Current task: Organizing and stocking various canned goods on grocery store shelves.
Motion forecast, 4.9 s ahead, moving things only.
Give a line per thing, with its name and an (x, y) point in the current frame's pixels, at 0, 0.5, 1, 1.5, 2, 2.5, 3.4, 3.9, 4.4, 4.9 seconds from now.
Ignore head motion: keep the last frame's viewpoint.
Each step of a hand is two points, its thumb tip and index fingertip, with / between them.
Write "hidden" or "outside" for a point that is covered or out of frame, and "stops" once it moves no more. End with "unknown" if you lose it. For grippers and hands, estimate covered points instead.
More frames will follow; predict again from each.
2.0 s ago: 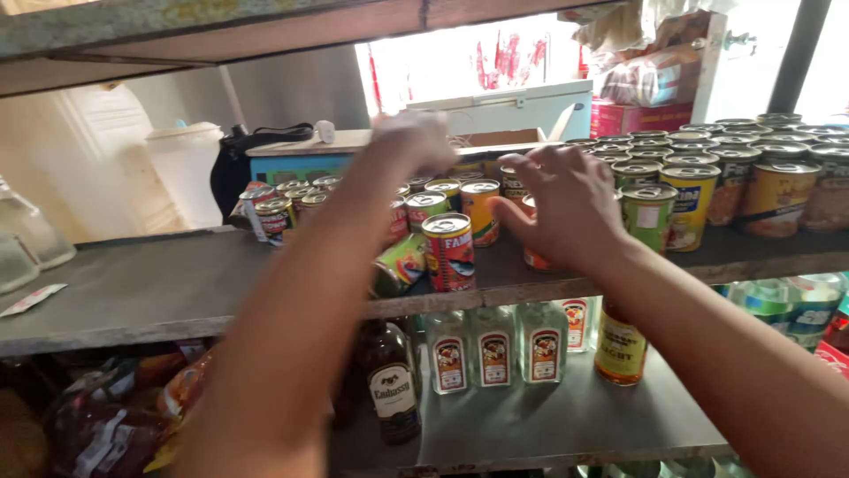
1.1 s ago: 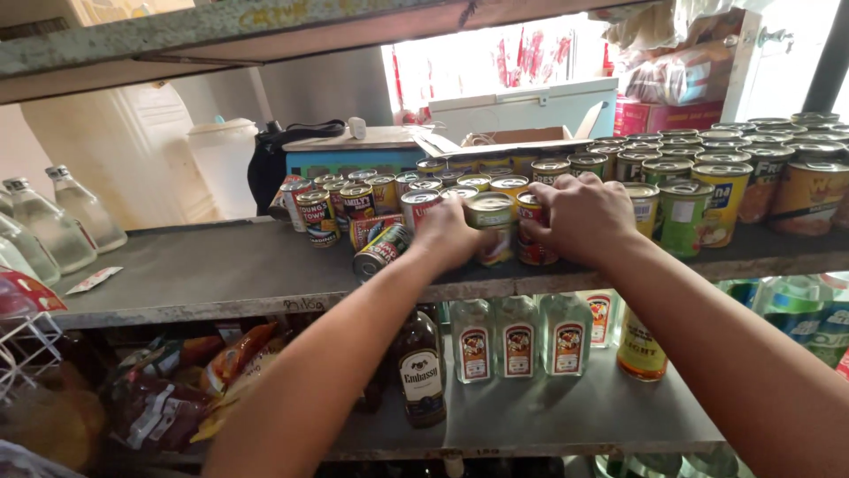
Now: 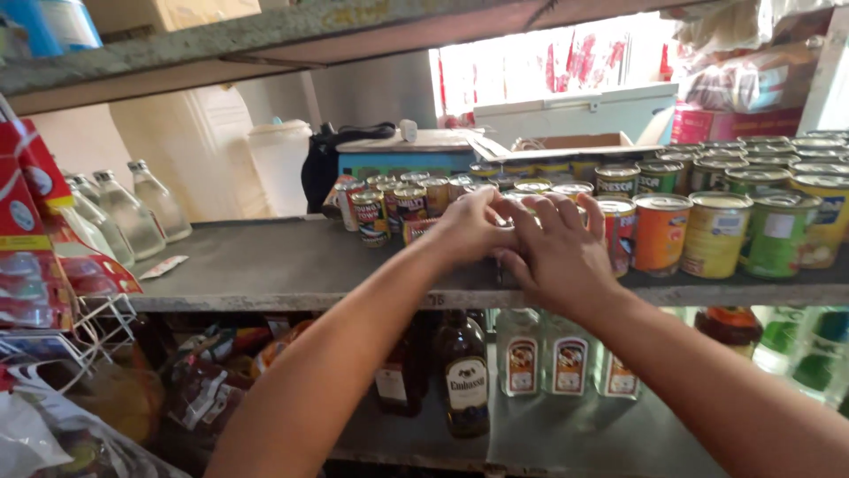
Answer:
dark green Young's Town sardine can with yellow stripe: (370, 216) (370, 216) (370, 216) (370, 216) (370, 216) (436, 251) (425, 256) stops
red Uni-Pak squid can: (348, 203) (348, 203) (348, 203) (348, 203) (340, 191) (359, 187) (400, 199) (372, 232) (375, 236) (422, 253)
red and yellow sardine can: (419, 232) (434, 230) (433, 218) (433, 218) (433, 218) hidden hidden hidden hidden hidden
dark Family's sardine can: (410, 208) (410, 208) (410, 208) (410, 208) (410, 208) (473, 238) hidden hidden hidden hidden
left hand: (523, 236)/(505, 211) (434, 248)/(439, 206) (405, 173)/(401, 179) (327, 149)/(348, 167) (358, 172)/(398, 189) (419, 179)/(467, 189) (420, 205)/(401, 203) (399, 220)/(396, 219) (376, 227)/(370, 210) (392, 247)/(386, 244)
right hand: (502, 257)/(504, 202) (458, 225)/(463, 214) (465, 235)/(470, 222) (462, 232)/(466, 217) (452, 235)/(464, 213) (427, 280)/(437, 206) (438, 275)/(456, 218) (436, 270)/(449, 229) (432, 255)/(451, 217) (434, 301)/(470, 228)

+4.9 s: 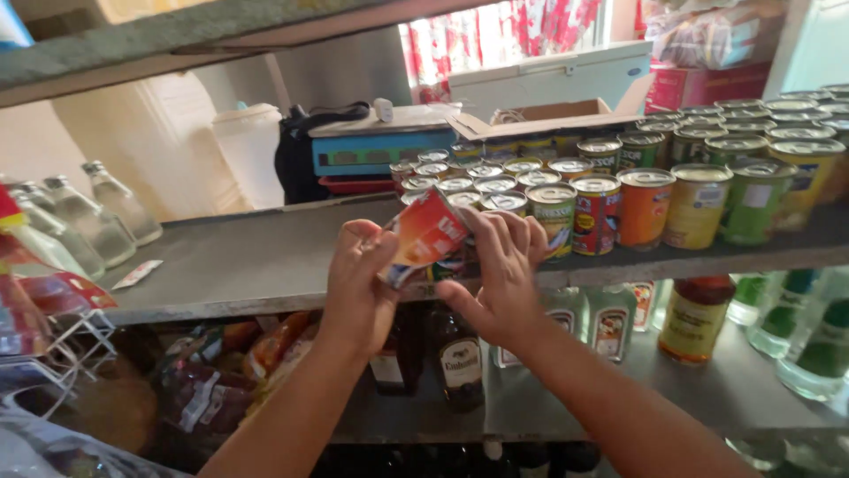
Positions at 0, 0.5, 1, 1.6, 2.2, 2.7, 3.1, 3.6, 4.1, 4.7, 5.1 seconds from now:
dark green Young's Town sardine can: hidden hidden (506, 240) (512, 237) (536, 247) (524, 258) (607, 150) (690, 18) outside hidden hidden
dark green Young's Town sardine can with yellow stripe: (423, 239) (423, 239) (423, 239) (423, 239) (414, 237) (401, 246) (491, 112) outside hidden hidden hidden
red Uni-Pak squid can: (424, 236) (511, 260) (467, 245) (459, 234) (459, 234) (459, 234) (459, 234) (459, 234) (459, 234) hidden hidden
left hand: (384, 232)/(376, 230) (507, 289)/(484, 217) (471, 246)/(453, 212) (524, 242)/(494, 191) (445, 234)/(432, 196) (441, 265)/(368, 221) (534, 210)/(468, 115) outside unknown
right hand: (434, 285)/(465, 206) (507, 291)/(512, 226) (481, 270)/(513, 203) (542, 252)/(567, 206) (512, 270)/(545, 228) (491, 277)/(530, 231) (541, 168)/(596, 107) (643, 39)/outside outside unknown

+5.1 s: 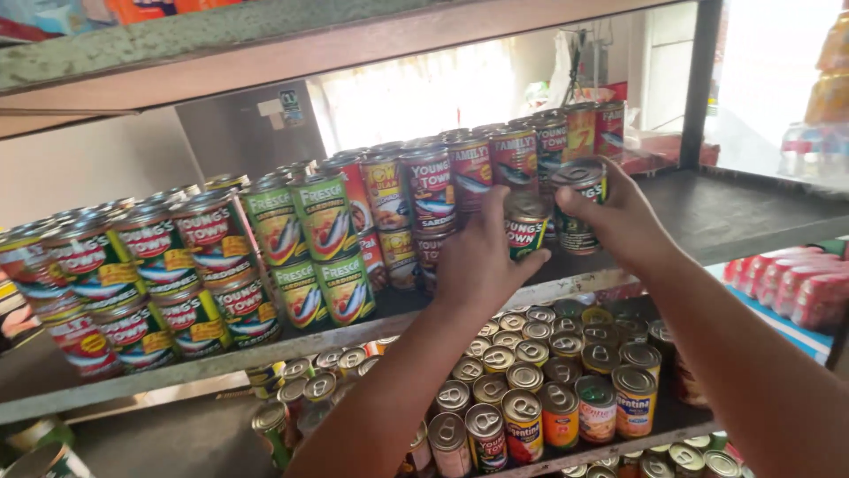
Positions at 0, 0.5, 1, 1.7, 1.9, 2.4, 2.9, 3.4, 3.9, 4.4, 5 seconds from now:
dark green Young's Town sardine can: (580, 203) (571, 228) (574, 236) (581, 238) (589, 239) (622, 193) (568, 171) (584, 164) (586, 156) (571, 159) (593, 201)
dark green Young's Town sardine can with yellow stripe: (525, 228) (530, 244) (545, 247) (542, 247) (555, 252) (565, 245) (572, 246) (589, 238) (594, 228) (582, 227) (598, 236)
left hand: (547, 257)/(501, 187) (533, 255)/(515, 199) (553, 246)/(525, 209) (564, 246)/(524, 205) (555, 247)/(537, 214) (589, 255)/(532, 202) (579, 253)/(552, 220) (590, 248)/(562, 219) (603, 247)/(581, 244) (599, 236)/(575, 243) (590, 309)/(581, 306)
right hand: (562, 193)/(570, 165) (580, 232)/(559, 184) (569, 241)/(559, 196) (576, 252)/(570, 215) (581, 252)/(569, 212) (612, 201)/(615, 170) (557, 191)/(574, 168) (576, 216)/(581, 193) (578, 206)/(577, 186) (569, 208)/(571, 190) (631, 273)/(640, 244)

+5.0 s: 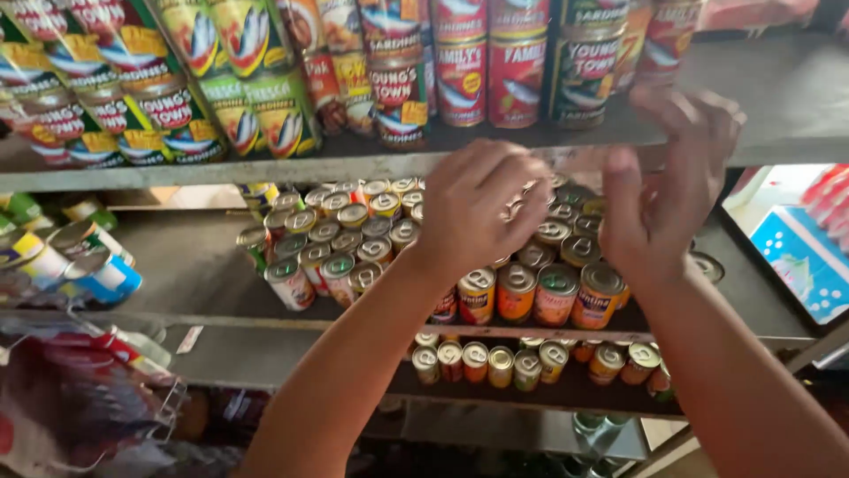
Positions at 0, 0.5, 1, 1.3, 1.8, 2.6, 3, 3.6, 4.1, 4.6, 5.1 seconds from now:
white Century Tuna can with orange picture: (341, 279) (341, 279) (341, 279) (341, 279) (341, 279) (341, 279) (328, 297) (346, 327) (365, 309) (454, 300) (768, 93)
white Century Tuna can: (289, 284) (289, 284) (289, 284) (289, 284) (289, 284) (289, 284) (289, 284) (289, 284) (313, 323) (398, 313) (623, 116)
dark can with gold lid: hidden (357, 289) (357, 289) (361, 293) (368, 290) (373, 299) stops
left hand: (548, 182)/(537, 177) (427, 303)/(421, 289) (382, 315)/(359, 287) (385, 310)/(362, 295) (420, 316)/(412, 292) (388, 313)/(386, 296) (339, 309)/(328, 304) (302, 320)/(279, 308) (327, 337)/(300, 310) (405, 324)/(402, 282) (654, 144)/(616, 64)
right hand: (617, 139)/(644, 93) (438, 301)/(439, 282) (441, 314)/(442, 301) (445, 312)/(450, 302) (442, 316)/(451, 305) (413, 336)/(413, 310) (370, 341)/(365, 315) (341, 348)/(355, 305) (352, 344)/(371, 311) (439, 323)/(458, 289) (722, 122)/(770, 76)

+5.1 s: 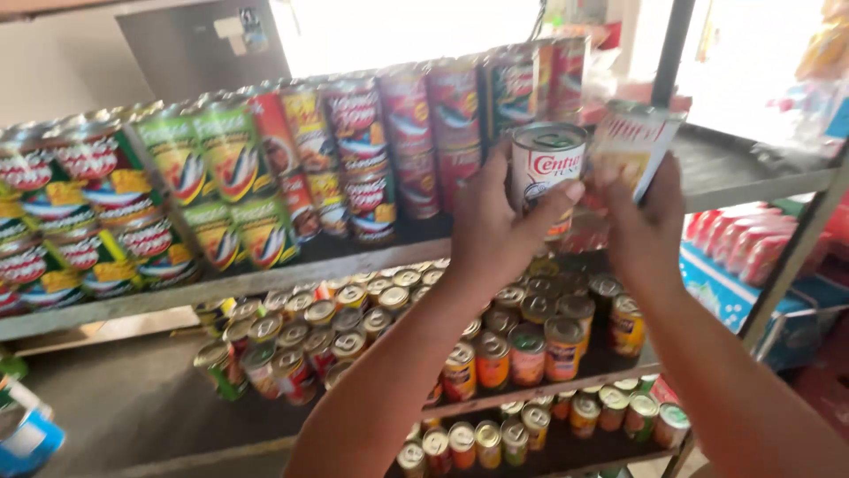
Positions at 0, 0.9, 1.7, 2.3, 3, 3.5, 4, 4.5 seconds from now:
white Century Tuna can with orange picture: (629, 153) (598, 92) (574, 92) (560, 107) stops
white Century Tuna can: (547, 175) (595, 176) (575, 155) (564, 173) stops
pale pink can: (384, 366) (384, 366) (384, 366) (384, 366) (384, 366) (384, 366) (384, 366) (362, 343)
dark can with gold lid: (352, 379) (352, 379) (352, 379) (352, 379) (352, 379) (324, 369) (327, 364) (327, 372)
left hand: (572, 189)/(533, 143) (618, 180)/(566, 135) (587, 182)/(582, 165) (585, 216)/(586, 209) (402, 366)/(388, 349) (357, 384)/(361, 356) (336, 385)/(324, 356) (395, 372)/(387, 346)
right hand: (608, 174)/(626, 144) (597, 121)/(593, 91) (575, 162)/(567, 152) (601, 178)/(629, 148) (424, 378)/(417, 336) (418, 375)/(409, 340) (406, 346)/(409, 324) (436, 376)/(418, 341)

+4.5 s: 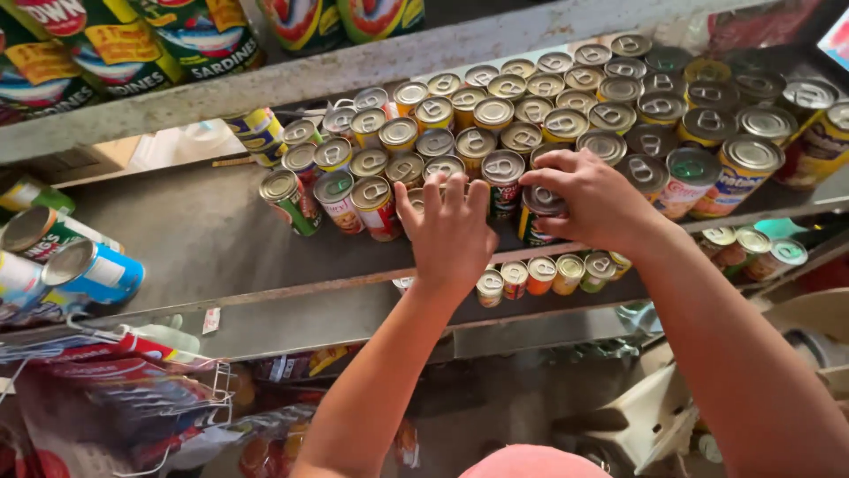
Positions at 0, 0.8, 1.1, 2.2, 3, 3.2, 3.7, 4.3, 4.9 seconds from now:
green Young's Town sardine can: (541, 215) (546, 214) (554, 210) (820, 284) hidden hidden outside outside outside
red and green Young's Town sardine can: (503, 183) (505, 189) (499, 191) (741, 331) outside outside outside outside outside
pale pink can: (447, 186) (461, 227) (469, 249) (469, 249) hidden hidden hidden hidden hidden
left hand: (486, 222)/(480, 190) (515, 207)/(499, 184) (527, 199)/(477, 165) (678, 302)/(650, 197) outside outside outside outside outside
right hand: (541, 231)/(520, 184) (548, 232)/(535, 185) (548, 233)/(542, 166) outside/(832, 124) unknown

